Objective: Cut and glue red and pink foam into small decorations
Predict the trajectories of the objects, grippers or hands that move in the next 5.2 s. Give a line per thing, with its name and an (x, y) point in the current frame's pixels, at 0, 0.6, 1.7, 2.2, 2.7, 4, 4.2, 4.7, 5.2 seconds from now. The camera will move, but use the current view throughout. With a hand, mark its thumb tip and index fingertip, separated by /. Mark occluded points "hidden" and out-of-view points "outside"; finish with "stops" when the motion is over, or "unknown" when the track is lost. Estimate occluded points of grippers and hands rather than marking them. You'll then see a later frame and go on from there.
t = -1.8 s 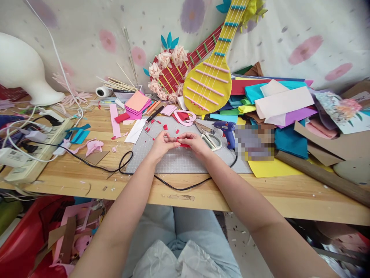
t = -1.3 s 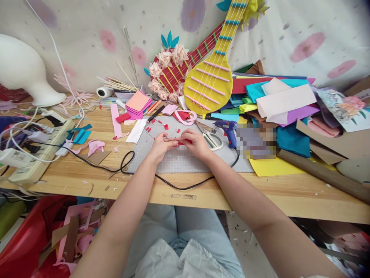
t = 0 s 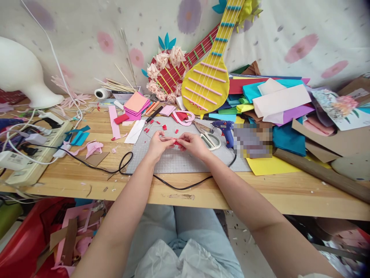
small red foam piece: (177, 144) (178, 142) (179, 142) (178, 140) (178, 138) (162, 128) stops
white-handled scissors: (207, 137) (207, 137) (207, 137) (207, 137) (207, 137) (200, 134) (193, 137) (180, 138) (179, 140)
left hand: (178, 140)/(164, 135) (177, 140)/(162, 135) (177, 140)/(162, 136) (177, 139)/(167, 134) (176, 136)/(162, 134) (159, 131)/(152, 135) (157, 131)/(155, 131) stops
right hand: (175, 140)/(178, 143) (176, 141)/(178, 142) (174, 142)/(177, 144) (175, 140)/(175, 141) (177, 138)/(178, 141) (205, 140)/(208, 141) (196, 144)/(198, 140) (178, 148)/(185, 141) (176, 145)/(184, 142)

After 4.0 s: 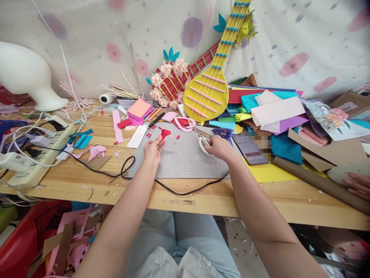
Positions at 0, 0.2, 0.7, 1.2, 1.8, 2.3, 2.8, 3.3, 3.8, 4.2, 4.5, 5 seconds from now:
small red foam piece: (165, 134) (163, 133) (164, 132) (163, 133) (169, 139) (173, 141) stops
white-handled scissors: (201, 141) (194, 143) (183, 144) (181, 145) (197, 144) (203, 147) stops
left hand: (162, 137)/(155, 140) (160, 136)/(158, 136) (161, 137)/(159, 136) (161, 137)/(159, 136) (168, 138)/(158, 141) (171, 141)/(161, 142) (171, 140)/(162, 142) (171, 139)/(166, 142) (172, 142)/(163, 141) (173, 139)/(162, 140) (174, 140)/(164, 139) (173, 140)/(159, 139)
right hand: (206, 146)/(209, 147) (197, 150)/(200, 146) (180, 153)/(186, 147) (179, 150)/(185, 147) (197, 146)/(203, 146) (171, 145)/(175, 139) (172, 144)/(179, 137) (174, 144)/(180, 139) (177, 146)/(180, 139) (174, 144)/(180, 139) stops

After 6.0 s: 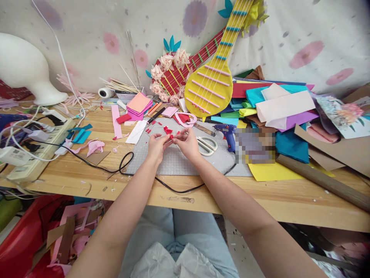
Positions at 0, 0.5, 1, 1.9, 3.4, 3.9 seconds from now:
blue hot glue gun: (227, 132) (227, 132) (227, 132) (190, 136) (189, 138) (189, 139)
right hand: (173, 139)/(182, 134) (175, 140)/(182, 134) (226, 142)/(239, 143) (185, 141)/(186, 138) (183, 144)/(185, 141) (184, 145)/(186, 142)

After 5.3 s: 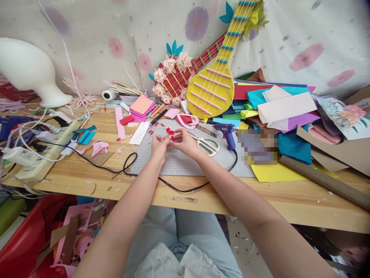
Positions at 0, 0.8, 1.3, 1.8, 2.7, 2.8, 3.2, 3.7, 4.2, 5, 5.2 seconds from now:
left hand: (172, 136)/(160, 137) (174, 136)/(163, 136) (175, 136)/(164, 137) (175, 132)/(166, 136) (176, 137)/(163, 136) (176, 137)/(163, 136) (177, 137)/(163, 136) (178, 138)/(168, 138) (177, 139)/(167, 135) (177, 137)/(172, 137) (178, 140)/(173, 137)
right hand: (170, 144)/(174, 134) (175, 140)/(183, 136) (174, 141)/(180, 137) (174, 142)/(183, 137) (173, 144)/(180, 139) (172, 145)/(179, 140) (171, 145)/(178, 140) (173, 144)/(179, 140) (173, 144)/(179, 140) (173, 143)/(181, 139) (172, 145)/(179, 141)

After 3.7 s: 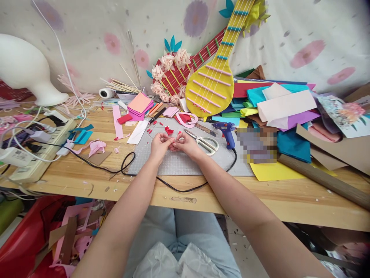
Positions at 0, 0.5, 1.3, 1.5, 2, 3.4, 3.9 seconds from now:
small red foam piece: (174, 141) (175, 140) (174, 139) (174, 141) (171, 135) (166, 134) (167, 134)
white-handled scissors: (203, 142) (203, 142) (203, 142) (203, 142) (203, 142) (203, 135) (188, 140)
left hand: (177, 137)/(167, 137) (176, 138)/(166, 134) (176, 137)/(171, 136) (177, 139)/(172, 136) (172, 135)/(170, 136) (163, 133)/(163, 131) (165, 133)/(166, 131)
right hand: (171, 143)/(178, 139) (171, 143)/(178, 140) (172, 142)/(180, 139) (171, 144)/(177, 140) (184, 132)/(187, 134) (200, 140)/(202, 135) (185, 148)/(193, 148)

